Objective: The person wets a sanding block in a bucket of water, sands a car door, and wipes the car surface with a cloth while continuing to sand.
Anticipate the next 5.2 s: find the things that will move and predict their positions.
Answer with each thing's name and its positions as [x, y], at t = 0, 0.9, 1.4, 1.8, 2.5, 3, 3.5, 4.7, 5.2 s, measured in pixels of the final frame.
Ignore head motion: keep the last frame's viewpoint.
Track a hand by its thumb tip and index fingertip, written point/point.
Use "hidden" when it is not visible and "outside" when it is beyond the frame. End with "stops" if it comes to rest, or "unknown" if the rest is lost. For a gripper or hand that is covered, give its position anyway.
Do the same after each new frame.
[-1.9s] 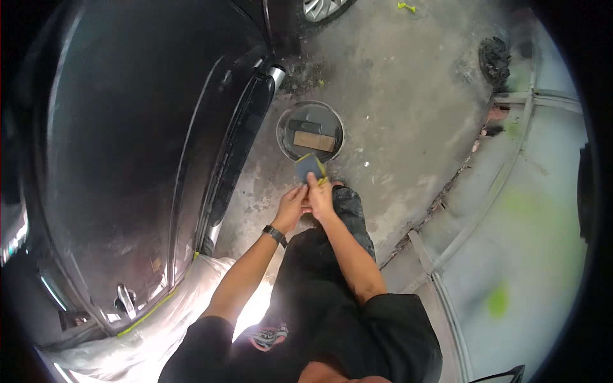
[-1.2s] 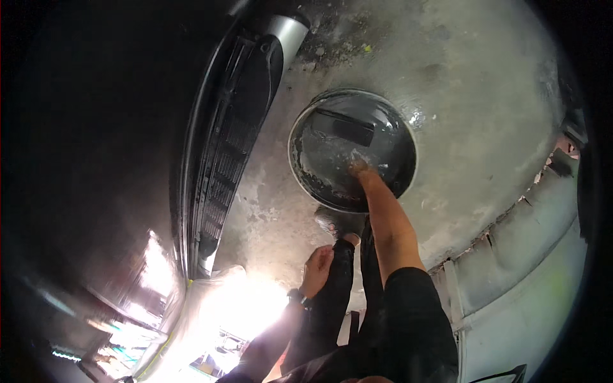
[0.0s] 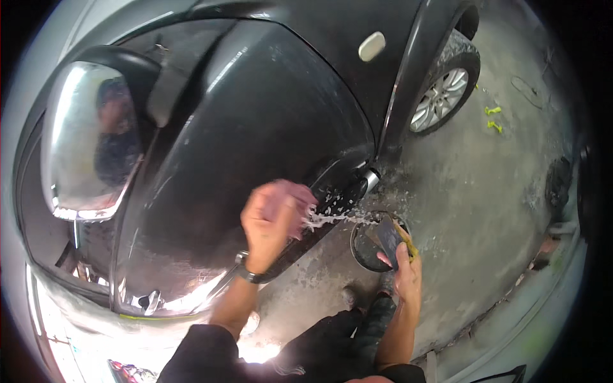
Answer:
grey and yellow sanding block: [393, 239] [260, 78] hidden hidden [195, 129] [261, 61] [258, 45] [269, 45] hidden
pink cloth: [287, 206] [158, 209] [142, 240] [145, 236] [138, 243] stops
left hand: [289, 199]/[285, 186] [176, 223]/[156, 201] [154, 263]/[144, 246] [154, 257]/[146, 242] [148, 260]/[141, 245] stops
right hand: [400, 242]/[394, 224] [248, 88]/[254, 49] [185, 186]/[164, 148] [171, 195]/[160, 165] [190, 152]/[184, 124] [222, 82]/[241, 50] [231, 70]/[239, 38] [248, 54]/[265, 26] [181, 217]/[167, 182]

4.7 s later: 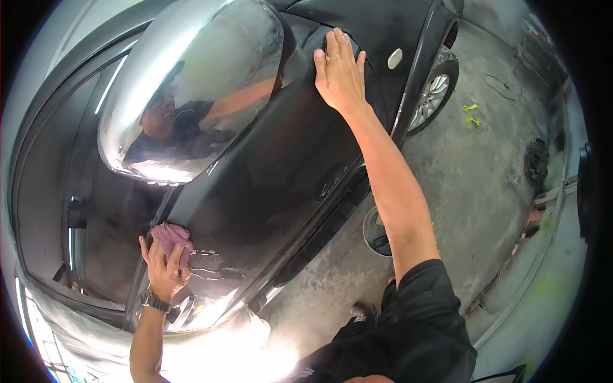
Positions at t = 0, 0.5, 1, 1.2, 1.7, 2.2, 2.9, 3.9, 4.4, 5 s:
pink cloth: [172, 242] [174, 241] [177, 233] [173, 238] [155, 236] [145, 246] [144, 226] [165, 247] [271, 271] [323, 304]
left hand: [180, 262]/[178, 244] [183, 261]/[180, 243] [184, 256]/[180, 240] [182, 258]/[179, 241] [166, 252]/[160, 237] [149, 250]/[138, 240] [179, 240]/[159, 224] [185, 265]/[183, 250] [267, 288]/[278, 276] [329, 305]/[328, 298]
right hand: [317, 52]/[329, 33] [235, 201]/[221, 164] [210, 192]/[206, 147] [221, 190]/[210, 158] [227, 181]/[218, 152] [179, 250]/[167, 226] [217, 258]/[194, 242] [422, 334]/[426, 332] [382, 254]/[384, 246] [375, 253]/[376, 251]

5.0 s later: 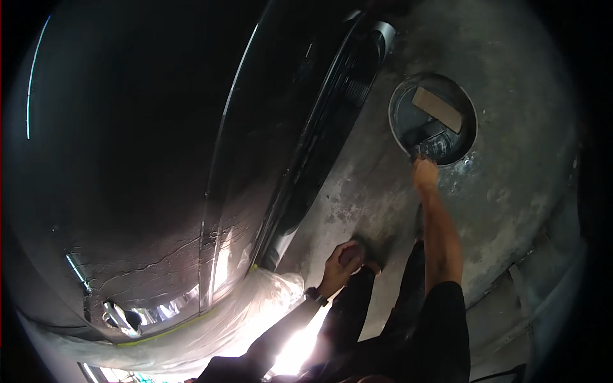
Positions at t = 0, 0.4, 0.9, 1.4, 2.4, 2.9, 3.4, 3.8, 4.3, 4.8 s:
grey and yellow sanding block: hidden hidden hidden hidden outside outside [98, 177] [78, 152] [70, 21] [56, 45]
pink cloth: [351, 256] [395, 199] [397, 180] [351, 175] [18, 173] [14, 160] [12, 155] [14, 167] [9, 167] [15, 165]
round dark water bucket: [433, 120] [421, 148] [420, 173] stops
left hand: [359, 256]/[356, 244] [396, 202]/[398, 190] [403, 194]/[405, 184] [392, 202]/[393, 201] [37, 213]/[24, 186] [32, 206]/[20, 171] [30, 199]/[17, 167] [32, 199]/[15, 173] [23, 201]/[9, 177] [29, 198]/[13, 172]
right hand: [416, 161]/[418, 158] [409, 199]/[412, 192] [422, 183]/[435, 177] [424, 193]/[417, 196] [128, 6]/outside unknown

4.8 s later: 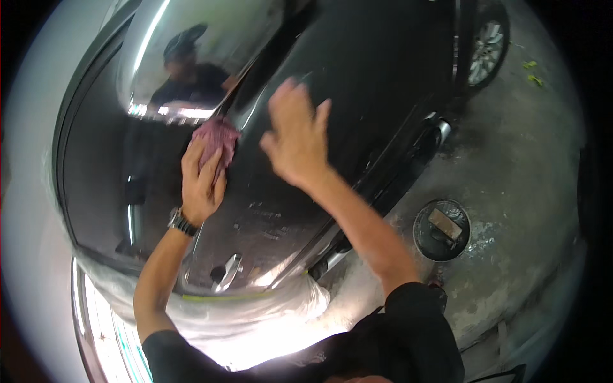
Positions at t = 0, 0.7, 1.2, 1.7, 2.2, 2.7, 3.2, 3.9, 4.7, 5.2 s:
grey and yellow sanding block: [293, 96] [404, 25] [376, 42] [378, 33] [377, 4] [422, 47] [395, 145] [556, 204] hidden hidden
pink cloth: [216, 142] [210, 149] [299, 61] [303, 61] [220, 142] [222, 143] [242, 125] [363, 0] [305, 84] [350, 49]
left hand: [219, 169]/[217, 146] [224, 176]/[220, 156] [303, 77]/[316, 55] [300, 78]/[318, 63] [216, 169]/[222, 149] [217, 168]/[226, 151] [251, 161]/[246, 129] [375, 26]/[373, 10] [333, 84]/[307, 68] [383, 51]/[364, 38]
right hand: [264, 139]/[272, 93] [377, 32]/[400, 19] [341, 55]/[371, 33] [350, 50]/[374, 25] [354, 17]/outside [398, 44]/[417, 36] [391, 157]/[400, 140] [553, 202]/[553, 199] unknown

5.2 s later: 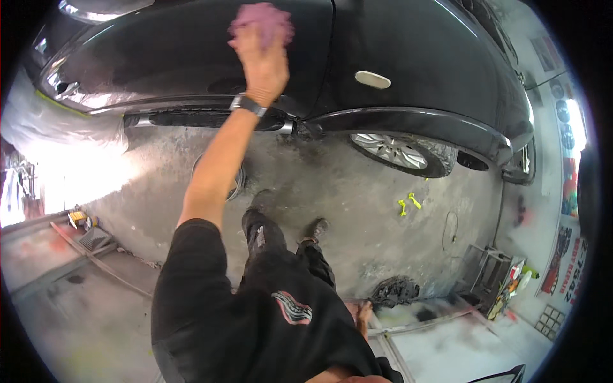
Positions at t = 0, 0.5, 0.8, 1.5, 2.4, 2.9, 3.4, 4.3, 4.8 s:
grey and yellow sanding block: hidden hidden hidden [211, 217] [105, 210] [159, 172] [215, 187] [220, 184] [201, 164]
pink cloth: [262, 26] [276, 153] [247, 198] [223, 232] [127, 231] [171, 199] [202, 179] [206, 166] [92, 44]
left hand: [281, 52]/[279, 31] [281, 162]/[278, 146] [252, 203]/[244, 192] [218, 235]/[207, 225] [115, 223]/[122, 217] [154, 190]/[154, 177] [198, 179]/[208, 175] [202, 169]/[209, 165] [100, 58]/[91, 43]
right hand: [368, 301]/[364, 302] [390, 308]/[388, 309] [392, 297]/[390, 298] [207, 238]/[199, 212] [98, 199]/[106, 201] [145, 167]/[164, 165] [214, 184]/[218, 184] [229, 182]/[232, 178] [198, 160]/[209, 157]

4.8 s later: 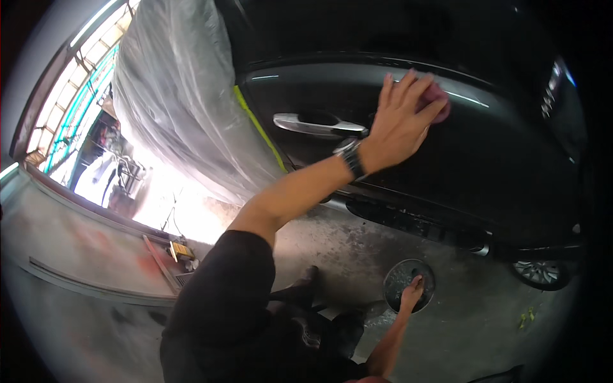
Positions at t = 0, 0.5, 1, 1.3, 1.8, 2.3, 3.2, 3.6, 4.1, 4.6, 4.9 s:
grey and yellow sanding block: [416, 279] [384, 299] [407, 137] [386, 92] [293, 85] [295, 82] [424, 86] [458, 99] [453, 108] [366, 98] [358, 75]
pink cloth: [433, 101] [286, 82] [343, 94] [255, 54] [259, 53] [258, 54] [257, 56] [258, 56] [253, 56] [273, 56] [317, 55]
left hand: [428, 128]/[446, 103] [282, 97]/[285, 76] [326, 104]/[343, 92] [247, 66]/[258, 52] [255, 64]/[253, 48] [256, 64]/[254, 48] [249, 62]/[255, 48] [252, 63]/[258, 49] [248, 64]/[255, 49] [263, 54]/[276, 46] [322, 70]/[321, 50]
right hand: [420, 276]/[421, 273] [385, 297]/[391, 296] [389, 136]/[419, 128] [357, 91]/[381, 74] [275, 102]/[285, 77] [283, 104]/[288, 79] [403, 88]/[426, 74] [442, 100]/[465, 95] [424, 95]/[457, 96] [344, 92]/[379, 99] [325, 72]/[363, 78]

